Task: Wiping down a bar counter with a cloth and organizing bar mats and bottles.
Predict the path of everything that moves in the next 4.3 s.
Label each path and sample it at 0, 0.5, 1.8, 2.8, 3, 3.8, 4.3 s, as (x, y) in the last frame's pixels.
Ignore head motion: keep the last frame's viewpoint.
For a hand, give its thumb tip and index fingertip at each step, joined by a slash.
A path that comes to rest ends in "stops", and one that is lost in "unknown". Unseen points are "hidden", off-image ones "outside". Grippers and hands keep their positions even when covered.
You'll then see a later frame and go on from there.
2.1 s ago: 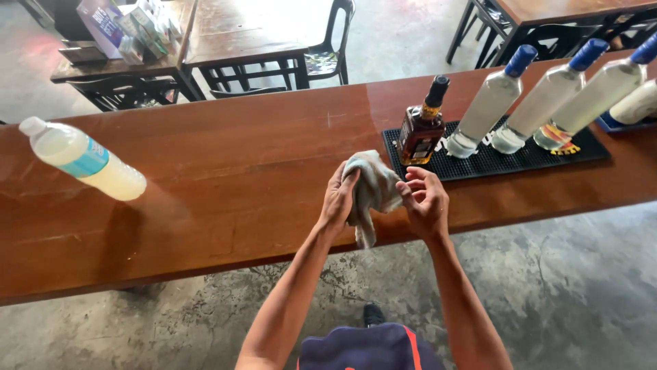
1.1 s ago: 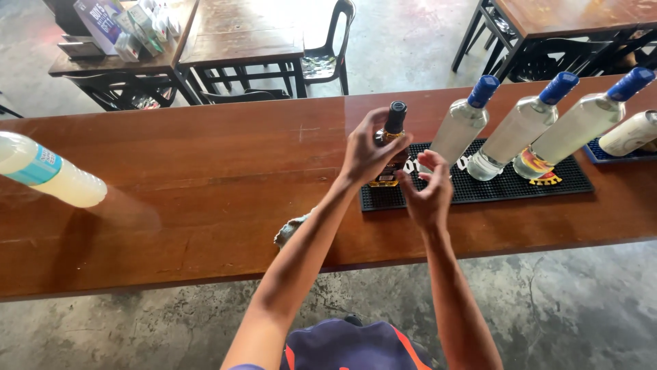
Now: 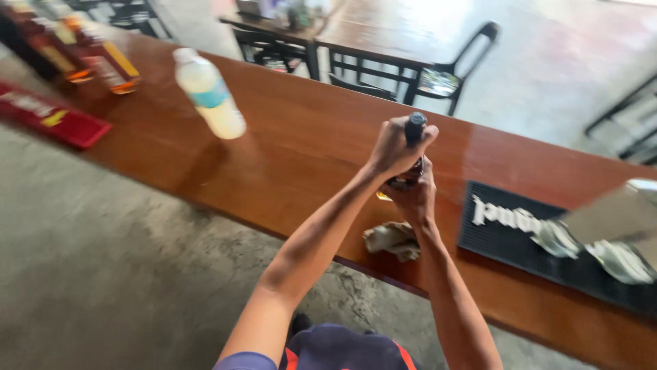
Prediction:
square whiskey bottle with black cap: (407, 166) (268, 148) (118, 82) (139, 67) (139, 68) (123, 65) (123, 65)
left hand: (435, 128)/(421, 140) (268, 104)/(267, 119) (94, 36)/(100, 54) (134, 32)/(135, 43) (135, 34)/(136, 45) (130, 66)/(121, 49) (194, 116)/(194, 76)
right hand: (376, 184)/(409, 157) (244, 168)/(274, 132) (112, 105)/(129, 69) (126, 83)/(158, 60) (127, 84)/(157, 61) (149, 93)/(174, 78) (188, 122)/(212, 105)

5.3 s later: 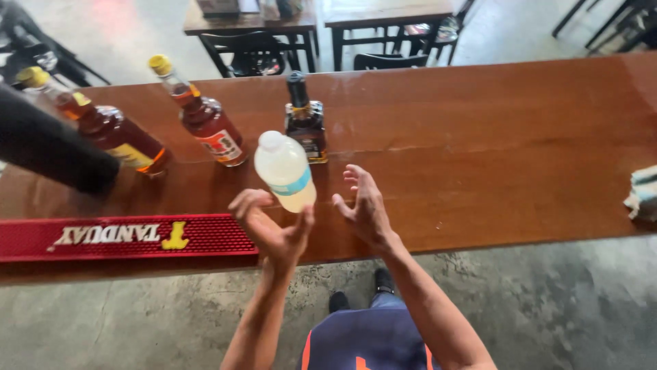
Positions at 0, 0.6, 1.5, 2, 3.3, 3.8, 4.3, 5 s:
clear blue-capped bottle, pink label: hidden hidden outside outside outside (604, 59) (520, 74) (418, 81)
left hand: (309, 202)/(261, 194) (536, 184)/(533, 161) outside outside outside (631, 77)/(613, 33) (536, 93)/(519, 54) (433, 103)/(414, 64)
right hand: (334, 198)/(351, 165) (516, 185)/(539, 170) outside outside outside (558, 112)/(569, 83) (486, 118)/(499, 85) (396, 125)/(411, 91)

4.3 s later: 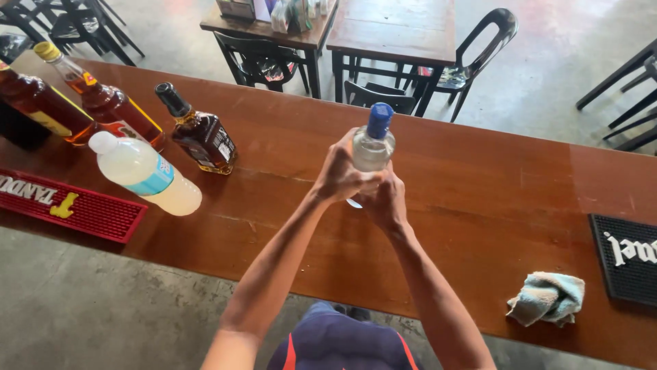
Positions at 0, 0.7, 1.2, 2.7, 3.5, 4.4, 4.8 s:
clear blue-capped bottle, pink label: (371, 152) (275, 140) (268, 139) (279, 139) stops
left hand: (384, 174)/(376, 131) (285, 161)/(275, 119) (278, 160)/(255, 106) (500, 215)/(482, 177) outside outside outside
right hand: (352, 186)/(367, 156) (261, 174)/(282, 144) (258, 171)/(277, 143) (553, 213)/(570, 195) outside outside outside

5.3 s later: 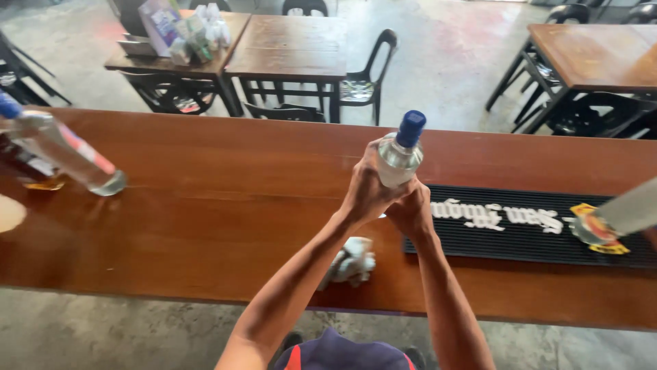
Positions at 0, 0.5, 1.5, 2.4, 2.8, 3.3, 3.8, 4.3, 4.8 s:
clear blue-capped bottle, green label: (398, 159) (250, 155) (142, 144) (129, 141) (122, 149) stops
left hand: (415, 183)/(391, 135) (266, 176)/(241, 138) (149, 157)/(131, 129) (136, 152)/(124, 128) (108, 150)/(47, 137) (223, 167)/(229, 147) (387, 215)/(394, 189) (577, 244)/(576, 219) outside/(644, 198)
right hand: (375, 192)/(387, 173) (248, 191)/(252, 172) (155, 181)/(155, 159) (142, 176)/(144, 153) (148, 180)/(163, 138) (243, 167)/(265, 148) (388, 199)/(413, 189) (556, 237)/(575, 225) (646, 239)/(656, 233)

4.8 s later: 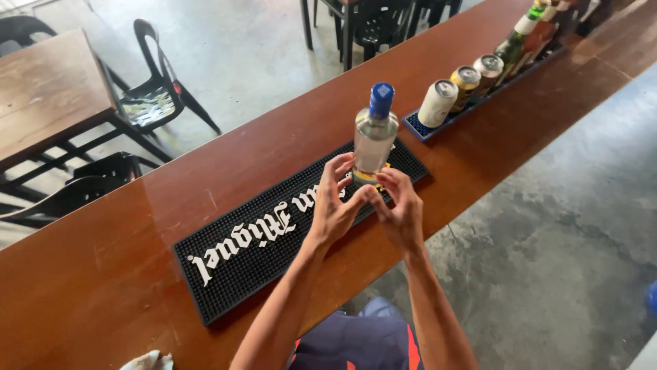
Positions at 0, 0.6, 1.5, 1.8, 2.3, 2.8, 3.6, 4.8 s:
clear blue-capped bottle, blue label: (374, 139) (358, 142) (299, 148) (222, 197) (102, 264) (87, 269) outside outside
left hand: (370, 189)/(351, 155) (387, 164)/(347, 125) (332, 170)/(286, 146) (248, 226)/(200, 209) (88, 332)/(31, 305) (55, 336)/(5, 309) outside outside
right hand: (371, 189)/(382, 172) (350, 179)/(362, 153) (300, 190)/(300, 160) (227, 246)/(223, 216) (94, 338)/(88, 303) (79, 333)/(72, 311) outside outside

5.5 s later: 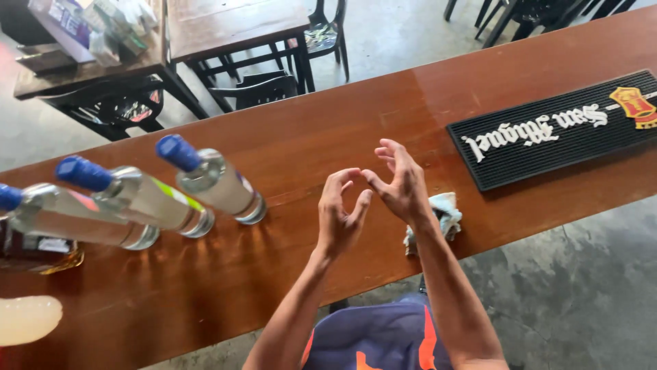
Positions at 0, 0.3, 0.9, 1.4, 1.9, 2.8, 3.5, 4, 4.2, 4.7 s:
black San Miguel bar mat: (556, 128) (556, 128) (556, 128) (556, 128) (565, 135) (608, 114) (550, 113) (477, 143) (450, 155) (416, 169)
left hand: (366, 192)/(357, 171) (465, 158)/(455, 135) (537, 119)/(492, 103) (511, 150)/(467, 121) (519, 140)/(491, 115) (569, 95)/(536, 69) (499, 99)/(470, 79) (402, 141)/(355, 109) (377, 154)/(333, 113) (318, 191)/(260, 154)
right hand: (364, 173)/(384, 140) (469, 144)/(487, 117) (643, 100)/outside (652, 102)/outside (651, 104)/outside outside outside (607, 67)/(609, 55) (569, 82)/(569, 74) (547, 95)/(545, 83)

